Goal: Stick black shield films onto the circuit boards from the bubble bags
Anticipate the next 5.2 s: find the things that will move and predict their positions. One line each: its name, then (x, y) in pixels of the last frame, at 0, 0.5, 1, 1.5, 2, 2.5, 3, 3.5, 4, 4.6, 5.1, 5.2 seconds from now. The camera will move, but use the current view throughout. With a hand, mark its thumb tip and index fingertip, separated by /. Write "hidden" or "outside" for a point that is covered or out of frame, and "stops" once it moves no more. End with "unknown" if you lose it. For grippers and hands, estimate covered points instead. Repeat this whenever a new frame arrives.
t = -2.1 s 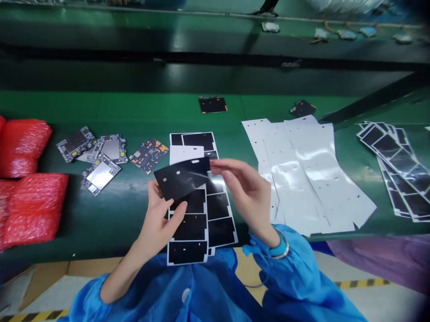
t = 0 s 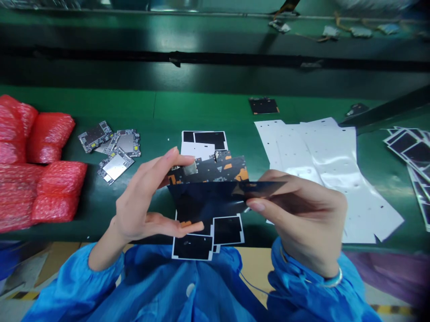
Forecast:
black shield film: (215, 199) (222, 196) (219, 183) (203, 104) stops
circuit board: (208, 176) (212, 175) (211, 172) (201, 103) stops
black shield film: (201, 191) (201, 191) (201, 191) (201, 191) (201, 191) (207, 187) (226, 181) (189, 192) (213, 176) (226, 178) (204, 201) (209, 203)
circuit board: (116, 165) (116, 165) (116, 165) (116, 165) (116, 165) (116, 165) (116, 165) (116, 165) (132, 172) (142, 170) (193, 179) (197, 181)
white film backing sheet: (196, 201) (196, 201) (196, 201) (194, 194) (197, 189) (203, 190) (208, 184) (194, 184) stops
left hand: (201, 228)/(176, 149) (202, 224)/(186, 156) (196, 206)/(198, 182) (191, 144)/(182, 118) (178, 204)/(176, 191) (194, 208)/(196, 206) (186, 201)/(179, 186) (193, 216)/(199, 210) (130, 183)/(124, 167) (149, 183)/(149, 163) (201, 234)/(174, 179) (201, 237)/(172, 174)
right hand: (242, 197)/(253, 204) (241, 200)/(256, 207) (235, 192)/(240, 200) (190, 214)/(191, 177) (196, 205)/(195, 175) (205, 202)/(197, 198) (240, 175)/(236, 180) (209, 186)/(211, 183) (231, 181)/(235, 184) (238, 184)/(245, 187) (226, 203)/(235, 206) (232, 206)/(242, 209)

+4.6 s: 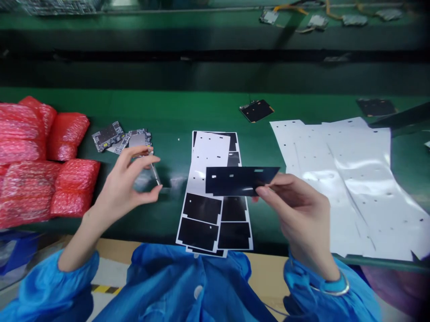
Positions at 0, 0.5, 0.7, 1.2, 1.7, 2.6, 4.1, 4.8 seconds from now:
black shield film: (241, 181) (221, 204) (225, 206) (230, 208) (222, 205) (341, 113) stops
circuit board: (154, 170) (214, 182) (218, 185) (222, 183) (215, 181) (341, 113) stops
black shield film: (202, 208) hidden hidden hidden hidden (213, 193) (198, 191) (228, 178)
circuit board: (139, 140) (139, 140) (139, 140) (139, 140) (139, 140) (139, 140) (139, 140) (171, 163)
white film backing sheet: (205, 189) (205, 189) (205, 189) (205, 189) (205, 189) (208, 177) (213, 171) (213, 171)
left hand: (159, 183)/(160, 163) (215, 239)/(191, 182) (215, 242)/(188, 176) (214, 238)/(191, 180) unknown
right hand: (253, 188)/(261, 191) (243, 209)/(255, 213) (249, 212)/(262, 217) (257, 214)/(271, 221) (252, 212)/(267, 221) (208, 203)/(214, 170) (226, 190)/(229, 181) (248, 184)/(251, 186)

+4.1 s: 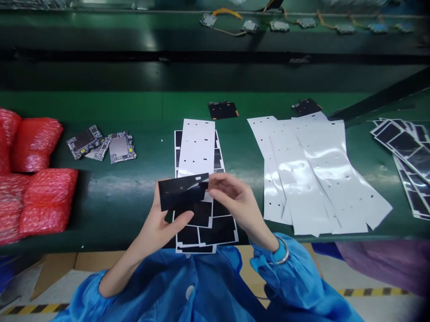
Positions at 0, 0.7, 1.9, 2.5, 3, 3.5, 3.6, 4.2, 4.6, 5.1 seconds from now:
black shield film: (183, 191) (210, 176) (193, 215) (199, 213) (199, 214) (197, 107) (228, 100) stops
circuit board: (122, 148) (155, 165) (172, 208) (187, 200) (195, 192) (196, 106) (228, 100) stops
black shield film: (197, 214) (197, 214) (197, 214) (197, 214) (197, 214) (197, 214) (197, 214) (200, 198) (201, 203) (201, 204)
left hand: (189, 213)/(191, 194) (145, 178)/(152, 165) (182, 238)/(137, 168) (183, 238)/(147, 171) (182, 232)/(174, 194) (189, 138)/(188, 115) (185, 130)/(179, 103) (180, 211)/(183, 216) (182, 212)/(184, 220) (193, 214)/(195, 222)
right hand: (209, 189)/(211, 179) (229, 180)/(232, 182) (218, 208)/(231, 210) (223, 211)/(236, 212) (219, 208)/(231, 211) (198, 216)/(199, 182) (189, 229)/(185, 187) (192, 218)/(192, 171) (193, 219)/(196, 173) (204, 217)/(197, 219)

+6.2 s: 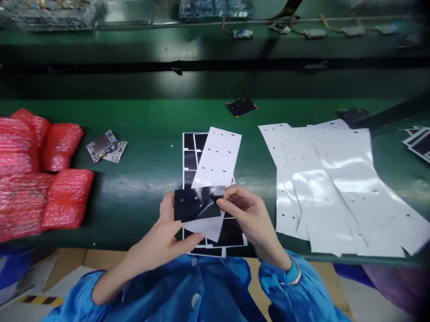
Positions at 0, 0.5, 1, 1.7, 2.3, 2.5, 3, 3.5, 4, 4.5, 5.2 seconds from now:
black shield film: (199, 203) (219, 185) (221, 187) (232, 186) (228, 190) (216, 201) (216, 214) (220, 216) (209, 201) (220, 109) (220, 109)
circuit board: (101, 146) (143, 165) (141, 151) (139, 147) (149, 153) (197, 186) (203, 199) (211, 199) (206, 193) (220, 109) (220, 109)
circuit board: (116, 152) (150, 174) (153, 184) stops
white film backing sheet: (215, 177) (215, 177) (215, 177) (215, 177) (215, 177) (215, 177) (215, 177) (215, 177) (215, 177) (216, 181) (293, 179)
backing sheet with black films: (230, 224) (230, 224) (230, 224) (230, 224) (230, 224) (230, 224) (230, 224) (230, 224) (230, 224) (223, 202) (215, 182)
left hand: (199, 231)/(203, 218) (148, 177)/(142, 156) (132, 151)/(128, 143) (138, 161)/(130, 146) (149, 168)/(137, 134) (183, 216)/(172, 160) (188, 247)/(163, 171) (189, 248)/(169, 174) (186, 226)/(208, 219) (198, 152)/(200, 127) (189, 194)/(193, 180)
right hand: (217, 198)/(220, 199) (237, 193)/(239, 193) (239, 195)/(242, 197) (247, 190)/(254, 195) (245, 192)/(254, 196) (239, 199)/(249, 205) (241, 216)/(252, 218) (246, 218)/(259, 220) (237, 207)/(236, 212) (208, 222)/(211, 181) (209, 198)/(210, 168)

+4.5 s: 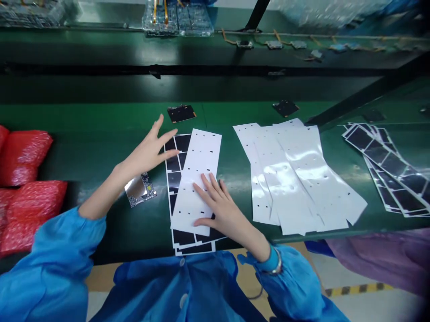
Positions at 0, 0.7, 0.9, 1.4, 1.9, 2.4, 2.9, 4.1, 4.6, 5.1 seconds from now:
black shield film: hidden (185, 148) (185, 148) (182, 164) (220, 140) (180, 180) (205, 171) (168, 205) (172, 207) (170, 208)
circuit board: (140, 189) (140, 189) (140, 189) (140, 189) (140, 189) (140, 189) (123, 190) (148, 189) (152, 190) (160, 187)
white film backing sheet: (197, 181) (246, 160) stops
backing sheet with black films: (206, 199) (197, 181) (191, 190) (184, 214) (176, 207) (204, 226) stops
left hand: (179, 154)/(179, 130) (173, 196)/(176, 182) (172, 176)/(172, 172) (181, 188)/(181, 193) (172, 177)/(167, 171) (178, 200)/(183, 198) (124, 197)/(124, 178) (157, 240)/(101, 171) (157, 241)/(107, 170) (156, 236)/(111, 171)
right hand: (193, 221)/(193, 181) (192, 197)/(192, 168) (191, 210)/(193, 176) (188, 183)/(178, 181) (226, 144)/(218, 146) (196, 177)/(200, 179) (218, 176)/(222, 176) (186, 202)/(198, 204) (191, 204)/(208, 206) (193, 205)/(209, 207)

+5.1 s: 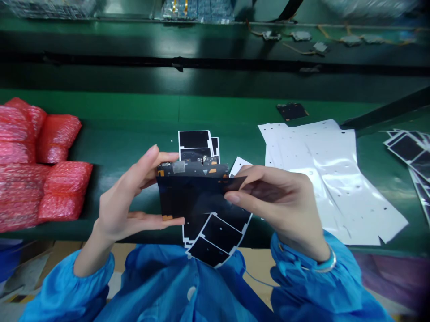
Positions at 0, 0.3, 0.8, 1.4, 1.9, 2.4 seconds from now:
black shield film: (198, 195) (197, 186) (187, 114) stops
circuit board: (193, 172) (194, 178) (187, 114) stops
backing sheet with black films: (222, 219) (222, 219) (233, 214) (225, 192) stops
red bubble bag: (66, 191) (66, 191) (66, 191) (79, 184) (164, 222) (164, 201)
left hand: (180, 220)/(154, 149) (181, 211)/(194, 197) (189, 138)/(180, 102) (72, 202)/(66, 188) (128, 230)/(148, 235) (149, 197)/(145, 193)
right hand: (220, 194)/(238, 198) (222, 187)/(223, 192) (220, 217)/(216, 189) (184, 207)/(177, 169) (161, 221)/(154, 186) (155, 225)/(162, 164)

